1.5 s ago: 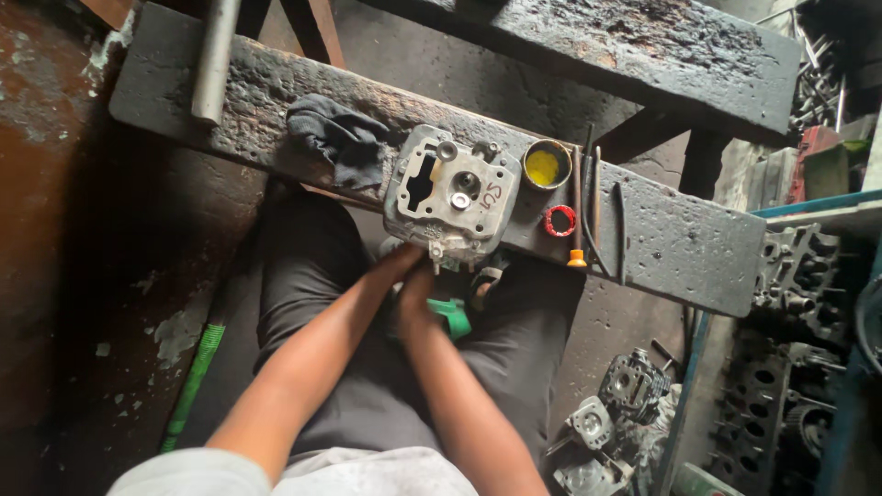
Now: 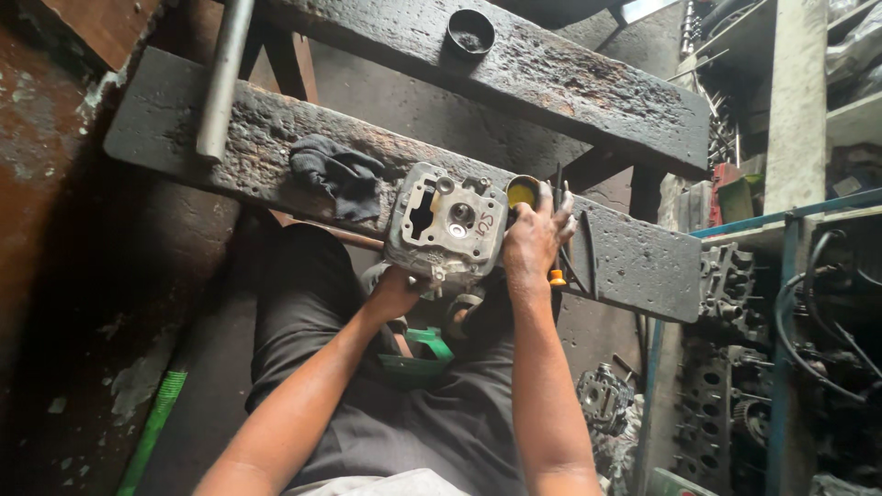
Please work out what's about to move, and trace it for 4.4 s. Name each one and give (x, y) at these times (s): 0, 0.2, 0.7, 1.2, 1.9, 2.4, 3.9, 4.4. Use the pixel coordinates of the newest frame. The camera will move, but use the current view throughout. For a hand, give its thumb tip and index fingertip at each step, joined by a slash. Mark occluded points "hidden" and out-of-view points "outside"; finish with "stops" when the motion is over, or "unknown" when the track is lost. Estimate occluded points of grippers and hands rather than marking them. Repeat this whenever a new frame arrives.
shiny engine valve: (458, 231) (456, 232) (456, 229) (452, 228) (453, 227) (451, 227) (440, 232) (426, 230)
left hand: (427, 288)/(429, 278) (428, 285)/(426, 269) (424, 283)/(430, 270) (424, 281)/(426, 259) (423, 281)/(427, 264) (425, 288)/(428, 272) (435, 290)/(435, 281) (422, 264)/(432, 265)
right hand: (519, 216)/(513, 212) (519, 218)/(522, 199) (459, 268)/(461, 237) (458, 253)/(475, 219) (445, 267)/(460, 231) (456, 264)/(465, 231) (455, 266)/(438, 258) (429, 268)/(408, 257)

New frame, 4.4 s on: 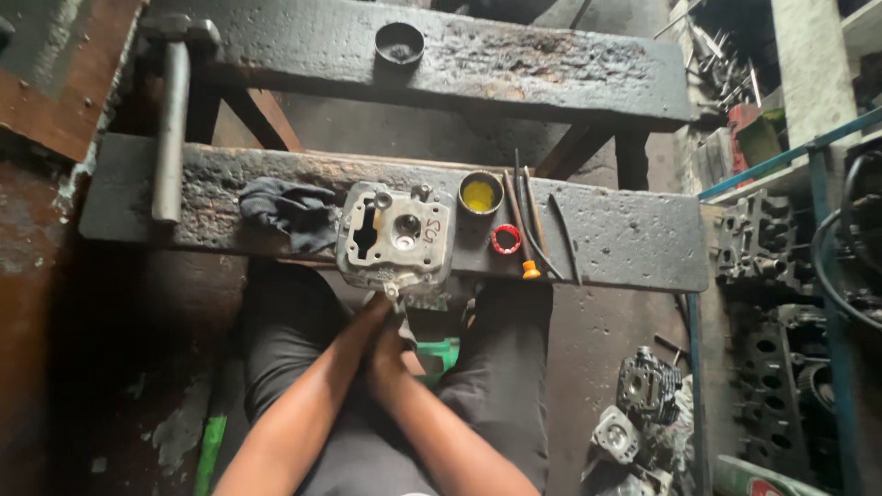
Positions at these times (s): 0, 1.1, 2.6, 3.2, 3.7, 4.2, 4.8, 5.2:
shiny engine valve: (404, 242) (409, 243) (417, 245) (419, 240) (422, 241) (423, 243) (420, 241) (423, 236)
left hand: (403, 277)/(417, 276) (393, 312)/(407, 309) (402, 285)/(410, 278) (401, 313)/(412, 306) (401, 315)/(413, 309) (400, 310)/(413, 305) (396, 322)/(409, 319) (389, 291)/(390, 283)
right hand: (412, 280)/(393, 272) (434, 253)/(420, 247) (407, 284)/(395, 277) (421, 258)/(416, 253) (422, 261)/(417, 256) (421, 271)/(416, 267) (426, 281)/(422, 276) (481, 249)/(489, 228)

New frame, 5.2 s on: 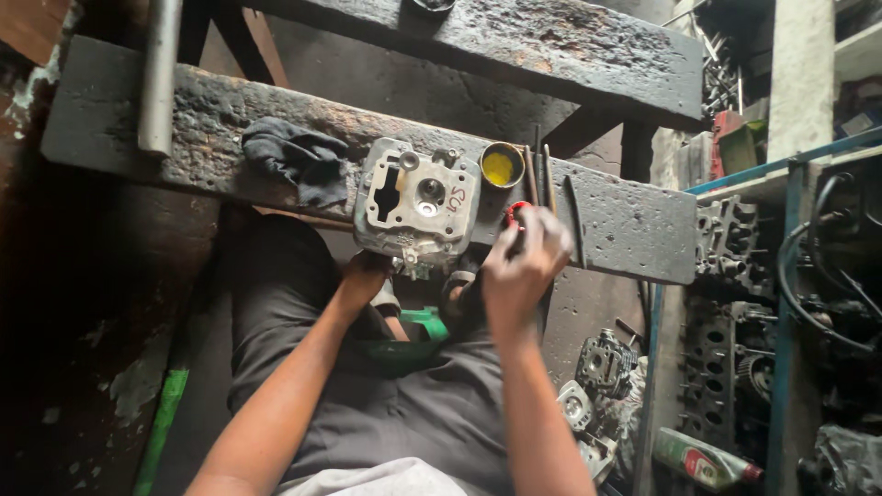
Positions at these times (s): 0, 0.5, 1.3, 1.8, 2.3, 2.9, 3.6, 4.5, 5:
right hand: (512, 232)/(523, 212) (478, 184)/(523, 132) (486, 202)/(492, 190) (484, 205)/(488, 191) (450, 247)/(416, 217) (409, 247)/(419, 209) (420, 254)/(419, 218) (419, 249)/(436, 198) (275, 186)/(274, 133)

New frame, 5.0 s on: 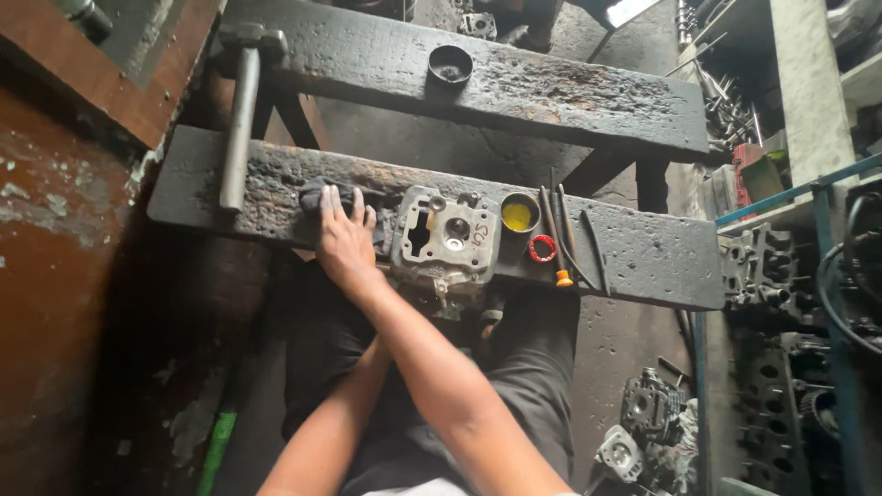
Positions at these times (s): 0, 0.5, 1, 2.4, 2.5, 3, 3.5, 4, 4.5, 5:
dark grey rag: (335, 209) (340, 202) (356, 204) stops
shiny engine valve: (453, 244) (452, 243) (447, 239) (437, 248) (434, 247) (440, 254) (439, 242) (433, 244) (439, 251) (446, 248)
left hand: (431, 303)/(427, 287) (429, 306)/(429, 294) (425, 309)/(428, 302) (420, 330)/(423, 320) (420, 308)/(424, 302) (425, 294)/(438, 294) unknown
right hand: (326, 229)/(327, 185) (339, 218)/(335, 210) (390, 327)/(382, 311) (433, 274)/(421, 274) (417, 293)/(406, 294) (401, 314)/(388, 316) (404, 303)/(391, 305) (418, 292)/(403, 294) (429, 286)/(409, 286) (442, 269)/(431, 268)

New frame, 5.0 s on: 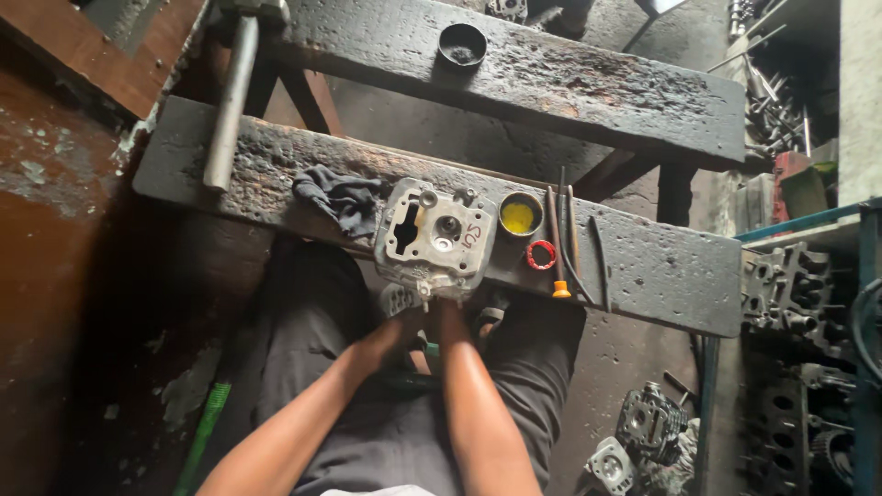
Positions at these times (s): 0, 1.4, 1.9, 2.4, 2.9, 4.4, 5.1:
shiny engine valve: (442, 244) (435, 240) (427, 253) (434, 246) (428, 246) (429, 250) (436, 251)
right hand: (436, 267)/(426, 264) (433, 281)/(415, 273) (410, 299)/(396, 295) (399, 303)/(388, 299) (387, 307)/(379, 303) (418, 281)/(411, 272) (399, 304)/(399, 294)

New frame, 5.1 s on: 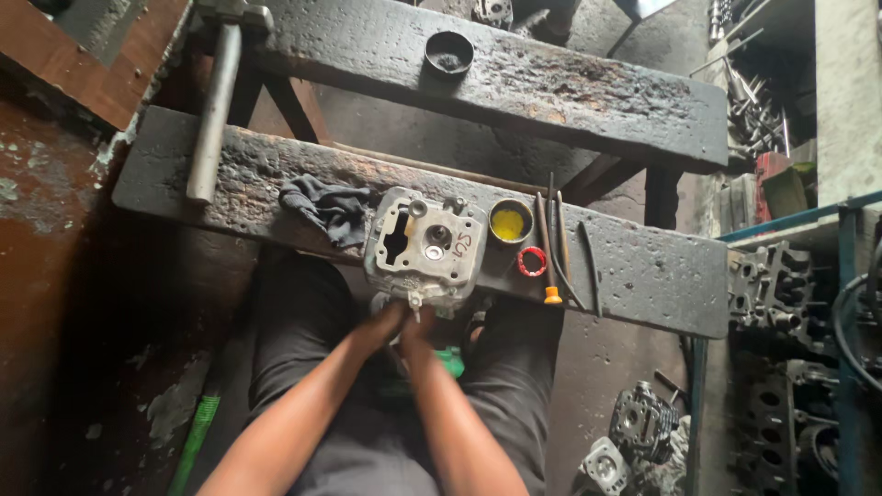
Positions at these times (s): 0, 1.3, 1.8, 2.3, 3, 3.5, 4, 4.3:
left hand: (413, 300)/(425, 302) (412, 311)/(425, 315) (411, 300)/(423, 304) (423, 293)/(433, 298) (405, 319)/(418, 323) (414, 323)/(427, 324) (414, 330)/(432, 327) (413, 307)/(410, 294)
right hand: (397, 305)/(398, 296) (441, 270)/(430, 264) (418, 280)/(414, 277) (416, 297)/(411, 293) (438, 263)/(430, 260) (445, 264)/(438, 260) (443, 272)/(436, 270) (463, 302)/(456, 299)

